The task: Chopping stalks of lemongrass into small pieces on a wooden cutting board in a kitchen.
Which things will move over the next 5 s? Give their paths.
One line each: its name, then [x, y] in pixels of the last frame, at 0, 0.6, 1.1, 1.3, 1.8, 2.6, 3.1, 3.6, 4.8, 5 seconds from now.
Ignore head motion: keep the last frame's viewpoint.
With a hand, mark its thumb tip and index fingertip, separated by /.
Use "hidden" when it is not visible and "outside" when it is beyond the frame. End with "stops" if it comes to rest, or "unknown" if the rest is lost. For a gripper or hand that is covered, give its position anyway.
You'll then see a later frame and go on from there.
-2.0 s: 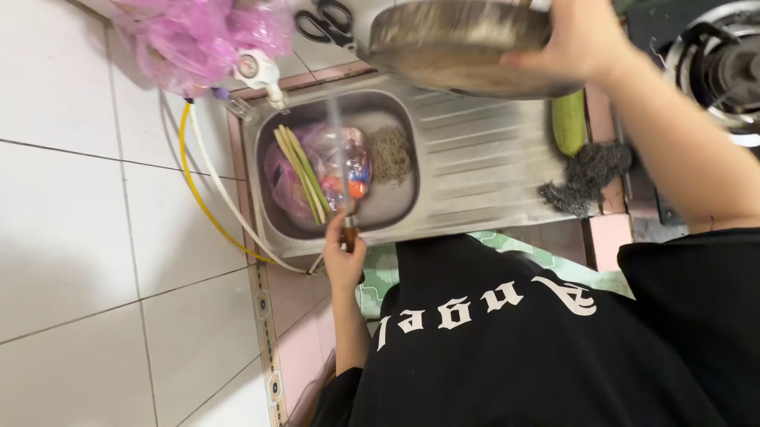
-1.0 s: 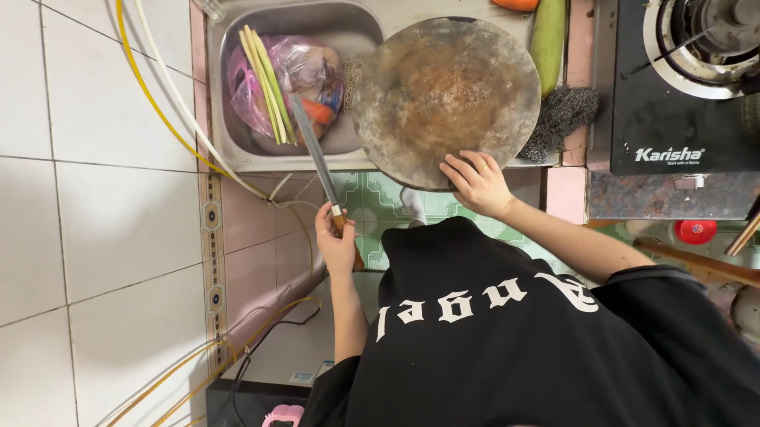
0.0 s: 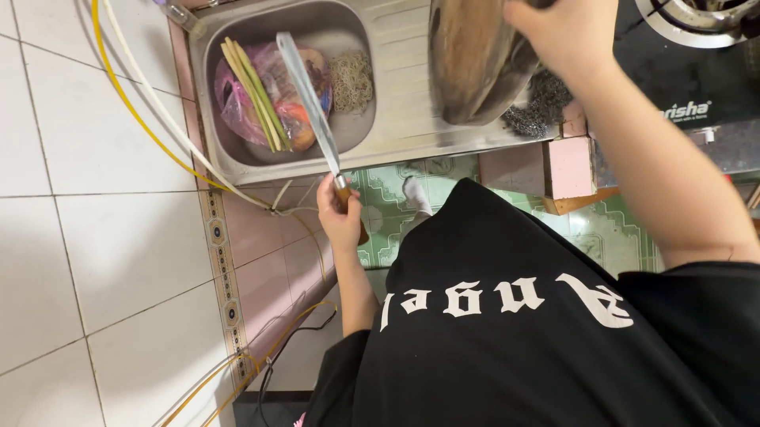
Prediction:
round wooden cutting board: [484, 53] [430, 91] [401, 87] [402, 87] [421, 93] [432, 73] stops
large knife with wooden handle: [321, 130] [337, 94] [306, 90] [307, 88] [321, 92] [360, 41] [349, 30] [349, 30] [395, 20] [380, 30]
thick green lemongrass stalk: [258, 95] [258, 95] [258, 95] [258, 95] [258, 95] [258, 95] [214, 88] [232, 85] [461, 68] [454, 72]
thick pale lemongrass stalk: hidden hidden hidden hidden hidden hidden hidden hidden [461, 51] [467, 34]
left hand: [353, 196]/[333, 174] [363, 164]/[345, 142] [353, 143]/[326, 129] [351, 142]/[327, 128] [345, 143]/[329, 126] [380, 83]/[375, 64] [237, 90]/[212, 78] [239, 86]/[209, 73] [404, 84]/[392, 41] [381, 85]/[361, 52]
right hand: [509, 11]/[536, 1] [469, 138]/[466, 135] [430, 142]/[425, 148] [429, 144]/[427, 150] [457, 149]/[456, 156] [476, 130]/[473, 139] [433, 105]/[441, 96] [355, 96]/[354, 83] [483, 117]/[485, 88] [466, 106]/[475, 66]

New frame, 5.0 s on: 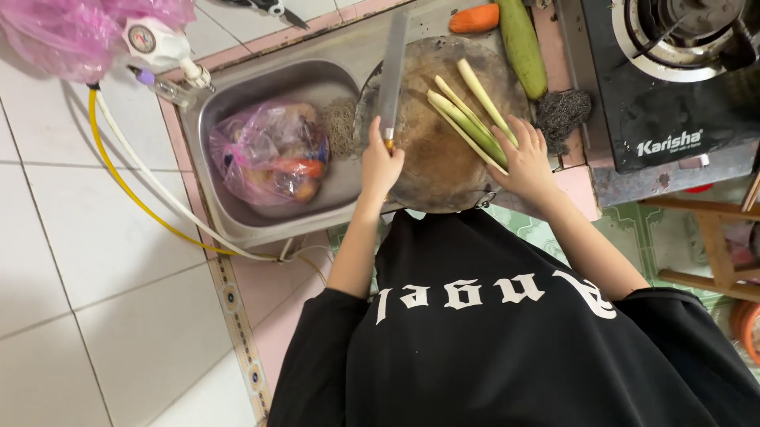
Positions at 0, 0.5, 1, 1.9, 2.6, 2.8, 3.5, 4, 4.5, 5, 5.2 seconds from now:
large knife with wooden handle: [391, 97] [383, 139] [365, 129] [350, 136] [353, 139] [360, 141] [366, 135] [362, 138] [381, 99] [372, 97] [366, 118]
thin pale lemongrass stalk: [470, 111] [464, 114] [464, 127] [441, 137] [433, 127] [433, 127] [426, 126] [427, 123] [432, 129] [454, 147] [454, 147]
thick green lemongrass stalk: [471, 129] [470, 129] [478, 128] [488, 113] [488, 113] [488, 113] [488, 113] [488, 113] [488, 113] [479, 113] [473, 119]
thick pale lemongrass stalk: [488, 104] [498, 92] stops
slender yellow-green lemongrass stalk: [465, 135] [457, 126] [450, 117] [438, 96] stops
left hand: [397, 148]/[373, 119] [386, 173]/[371, 157] [369, 173]/[363, 157] [354, 173]/[351, 165] [350, 179]/[344, 158] [355, 180]/[348, 161] [361, 181]/[355, 163] [359, 189]/[352, 170] [376, 143]/[370, 130] [366, 138]/[360, 130] [359, 157]/[353, 148]
right hand: [491, 165]/[496, 128] [439, 122]/[438, 104] [441, 122]/[439, 117] [439, 141]/[442, 129] [435, 159]/[433, 152] [404, 126]/[406, 111] [380, 116]/[380, 107] [379, 113]/[380, 103] [386, 115]/[387, 105] [438, 95]/[442, 79] [434, 103]/[435, 89]

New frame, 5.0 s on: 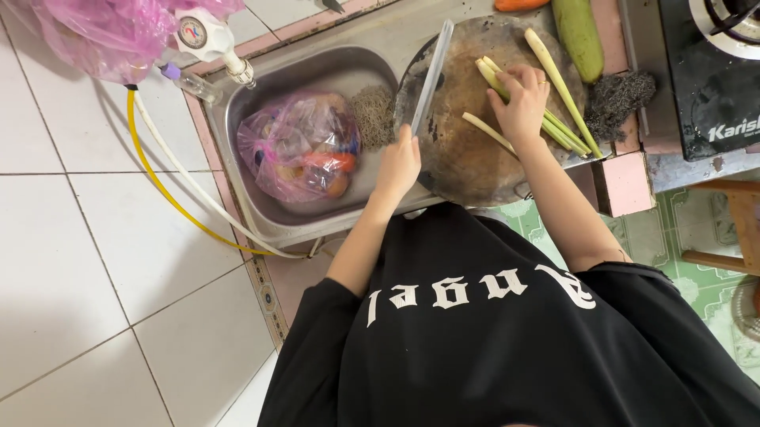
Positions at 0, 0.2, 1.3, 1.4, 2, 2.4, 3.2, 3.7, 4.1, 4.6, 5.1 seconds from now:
large knife with wooden handle: [425, 97] [418, 119] [411, 130] [412, 128] [419, 137] [422, 134] [435, 90] [420, 95] [390, 120] [404, 127] [409, 130]
thin pale lemongrass stalk: [511, 147] [511, 147] [519, 77] [517, 81] [511, 86] [511, 86] [511, 86] [511, 86] [512, 82] [490, 120] [469, 115]
thick green lemongrass stalk: [528, 110] [523, 117] [486, 128] [486, 128] [490, 124] [490, 125] [490, 123] [489, 139] stops
left hand: [416, 140]/[409, 131] [409, 160]/[402, 150] [405, 172]/[399, 169] [407, 169]/[400, 165] [409, 187]/[403, 170] [414, 177]/[409, 166] [424, 133]/[419, 126] [412, 136]/[403, 131] [389, 158]/[381, 155] [398, 164]/[391, 157] [400, 173]/[395, 162]
right hand: [493, 94]/[500, 78] [488, 103]/[492, 88] [499, 60]/[494, 52] [489, 68]/[482, 62] [445, 117]/[443, 103] [444, 120]/[443, 107] [445, 119]/[443, 103] [494, 67]/[497, 56] [494, 73]/[492, 63] [465, 112]/[462, 100] [441, 105]/[441, 96]

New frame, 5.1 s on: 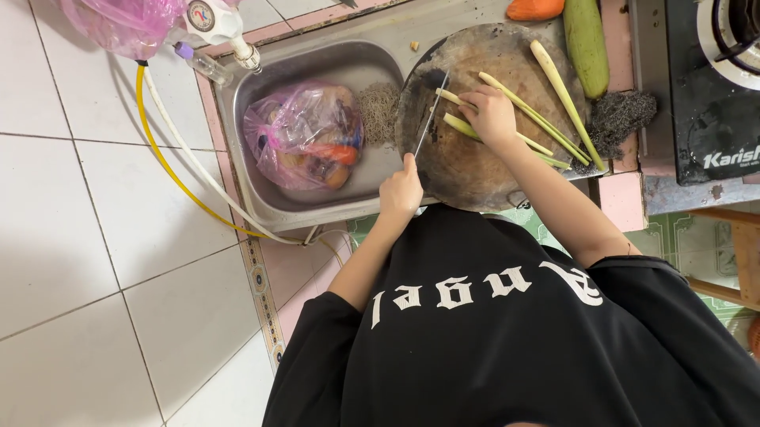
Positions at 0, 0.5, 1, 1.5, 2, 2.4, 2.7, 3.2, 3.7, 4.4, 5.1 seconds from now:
large knife with wooden handle: [425, 130] [445, 97] [447, 96] [428, 85] [404, 142] [425, 161] [428, 170] [439, 166] [438, 160] [360, 169] [339, 170]
thin pale lemongrass stalk: [494, 121] [492, 123] [508, 131] [532, 119] stops
thick pale lemongrass stalk: [568, 102] [568, 102] [568, 102] [574, 106] [505, 170] [509, 155] [505, 156] [506, 157] [507, 163] [521, 150] [521, 150]
small lemongrass end pieces: hidden hidden [440, 114] [440, 114] [440, 114] [440, 114] [440, 114] [440, 114] [440, 114] [435, 110] [414, 99]
left hand: [412, 173]/[408, 162] [430, 137]/[427, 124] [432, 134]/[429, 122] [419, 129]/[410, 122] [397, 176]/[389, 168] [415, 196]/[409, 189] [413, 215]/[409, 196] [429, 210]/[422, 192] [433, 194]/[427, 186] [364, 203]/[354, 199] [336, 200]/[327, 192]
right hand: [460, 108]/[461, 99] [463, 110]/[463, 101] [480, 114]/[480, 107] [553, 94]/[559, 82] [474, 157]/[475, 147] [465, 144]/[464, 130] [463, 142]/[466, 128] [468, 143]/[470, 129] [465, 150]/[466, 136] [431, 119]/[430, 101] [422, 108]/[421, 103]

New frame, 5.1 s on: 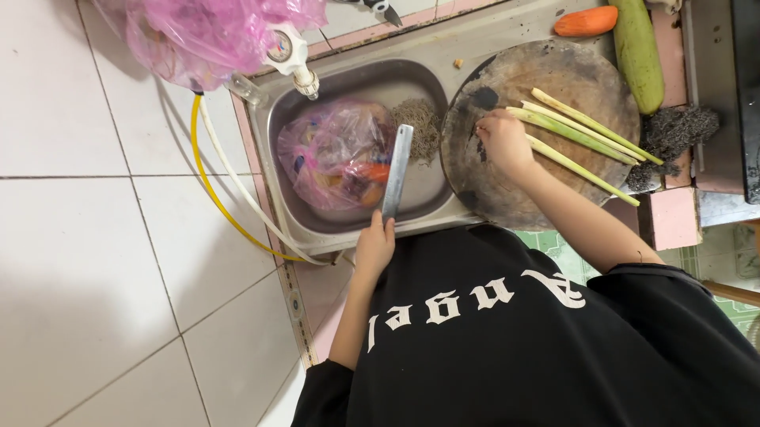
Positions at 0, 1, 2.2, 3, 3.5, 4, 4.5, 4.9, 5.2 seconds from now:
large knife with wooden handle: [393, 190] [421, 175] [519, 122] stops
thick pale lemongrass stalk: [579, 170] [579, 170] [586, 170] [601, 167] [607, 147] [539, 147] [569, 159] [579, 169] [591, 163]
narrow lemongrass leaf strip: hidden hidden hidden hidden [645, 132] [587, 175] [618, 185] stops
small lemongrass end pieces: [484, 123] [556, 50] [614, 94] stops
left hand: [391, 220]/[379, 211] [413, 204]/[402, 195] [609, 160]/[602, 147] [626, 142]/[627, 134] [635, 189]/[636, 158] [551, 189]/[560, 165] [585, 203]/[581, 178] [605, 199]/[591, 195] [609, 189]/[596, 191]
right hand: [481, 129]/[480, 124] [542, 59]/[550, 56] [608, 193]/[599, 174] [627, 190]/[623, 194] [640, 169]/[642, 169] [585, 178]/[592, 176] [596, 157]/[591, 154] [601, 159]/[604, 176] [630, 153]/[610, 171]

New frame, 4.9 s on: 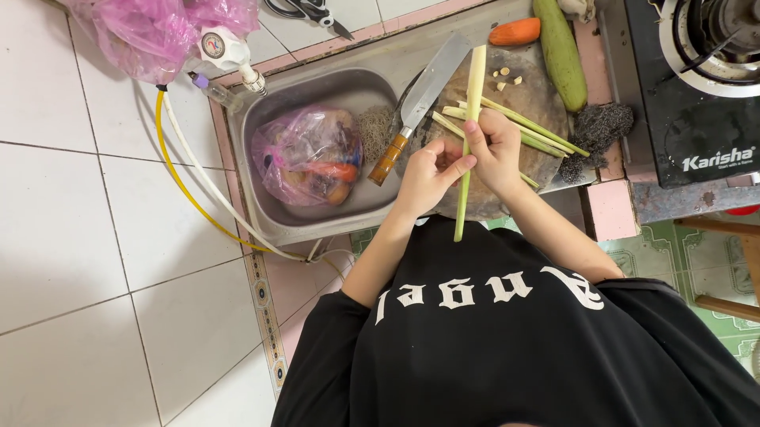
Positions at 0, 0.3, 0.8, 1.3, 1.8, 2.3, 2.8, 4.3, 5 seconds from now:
thick pale lemongrass stalk: [469, 141] [479, 135] [485, 128] [486, 122] [490, 127] [507, 128] [536, 89] [521, 100] [521, 100]
pale lemongrass outer sheath: hidden hidden hidden hidden [465, 128] [433, 124] [403, 131] [467, 144] [425, 160]
left hand: [472, 161]/[465, 160] [475, 151]/[470, 155] [485, 170]/[484, 141] [479, 155]/[492, 144] [461, 152]/[467, 145] [420, 149]/[429, 138] [390, 154]/[396, 150] [480, 148]/[472, 141] [436, 163]/[431, 158]
right hand: [464, 124]/[475, 141] [486, 116]/[480, 136] [495, 109]/[490, 130] [497, 103]/[486, 121] [501, 108]/[485, 122] [500, 114]/[497, 118] [520, 90]/[537, 85] [500, 128]/[504, 116] [488, 142]/[494, 119]

